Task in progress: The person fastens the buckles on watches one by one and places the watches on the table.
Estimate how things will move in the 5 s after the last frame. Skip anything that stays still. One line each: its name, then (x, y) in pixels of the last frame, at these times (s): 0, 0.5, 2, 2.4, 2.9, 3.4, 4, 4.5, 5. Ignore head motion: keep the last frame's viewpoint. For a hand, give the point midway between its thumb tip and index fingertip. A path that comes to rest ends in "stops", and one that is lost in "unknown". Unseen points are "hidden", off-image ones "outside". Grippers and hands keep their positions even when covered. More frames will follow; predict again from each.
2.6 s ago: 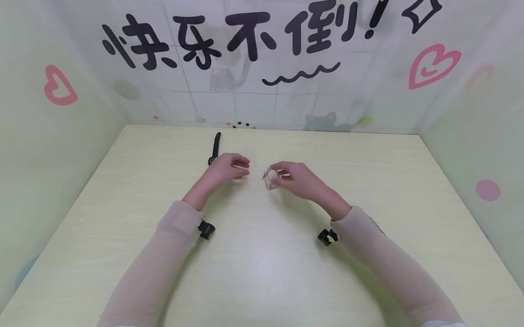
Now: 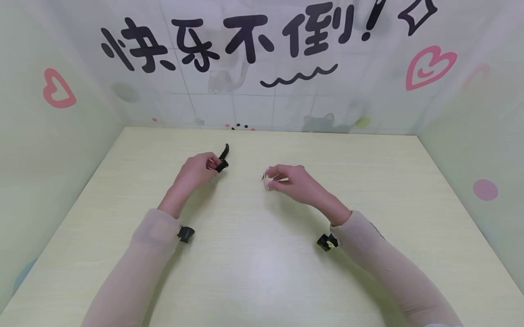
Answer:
black strap watch: (222, 163) (235, 161) (278, 178) (284, 170) (273, 170) (270, 169) stops
left hand: (212, 169) (224, 164) (257, 185) (246, 170) (238, 151) (246, 152) (251, 154) (255, 155) (256, 154)
right hand: (260, 181) (259, 178) (277, 149) (284, 144) (269, 159) (264, 165) (264, 168) (263, 164) (262, 164)

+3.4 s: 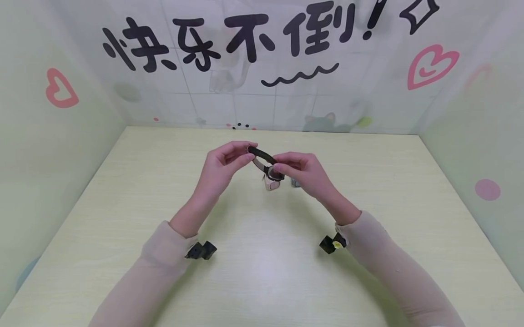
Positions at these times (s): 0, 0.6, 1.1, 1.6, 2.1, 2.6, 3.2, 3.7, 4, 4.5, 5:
black strap watch: (271, 168) (270, 168) (270, 167) (267, 167) (262, 173) (262, 171) (267, 166) (267, 166) (267, 166) (264, 169) (263, 177)
left hand: (247, 151) (251, 153) (256, 154) (256, 153) (263, 173) (262, 167) (258, 166) (259, 166) (258, 165) (262, 168) (266, 170)
right hand: (265, 165) (264, 167) (264, 163) (262, 163) (256, 163) (272, 154) (278, 152) (282, 150) (281, 151) (272, 156) (273, 156)

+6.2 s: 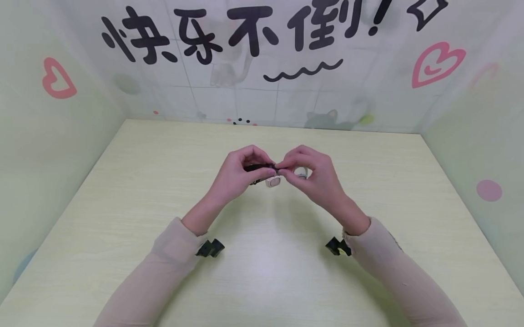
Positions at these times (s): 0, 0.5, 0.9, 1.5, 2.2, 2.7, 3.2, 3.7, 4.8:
black strap watch: (262, 169) (264, 167) (264, 166) (270, 163) (272, 171) (274, 169) (273, 173) (273, 174) (264, 167)
left hand: (265, 167) (264, 163) (265, 163) (264, 164) (262, 168) (254, 168) (260, 173) (261, 170) (256, 159)
right hand: (273, 170) (270, 167) (267, 162) (266, 161) (261, 172) (269, 168) (272, 164) (272, 165) (277, 155)

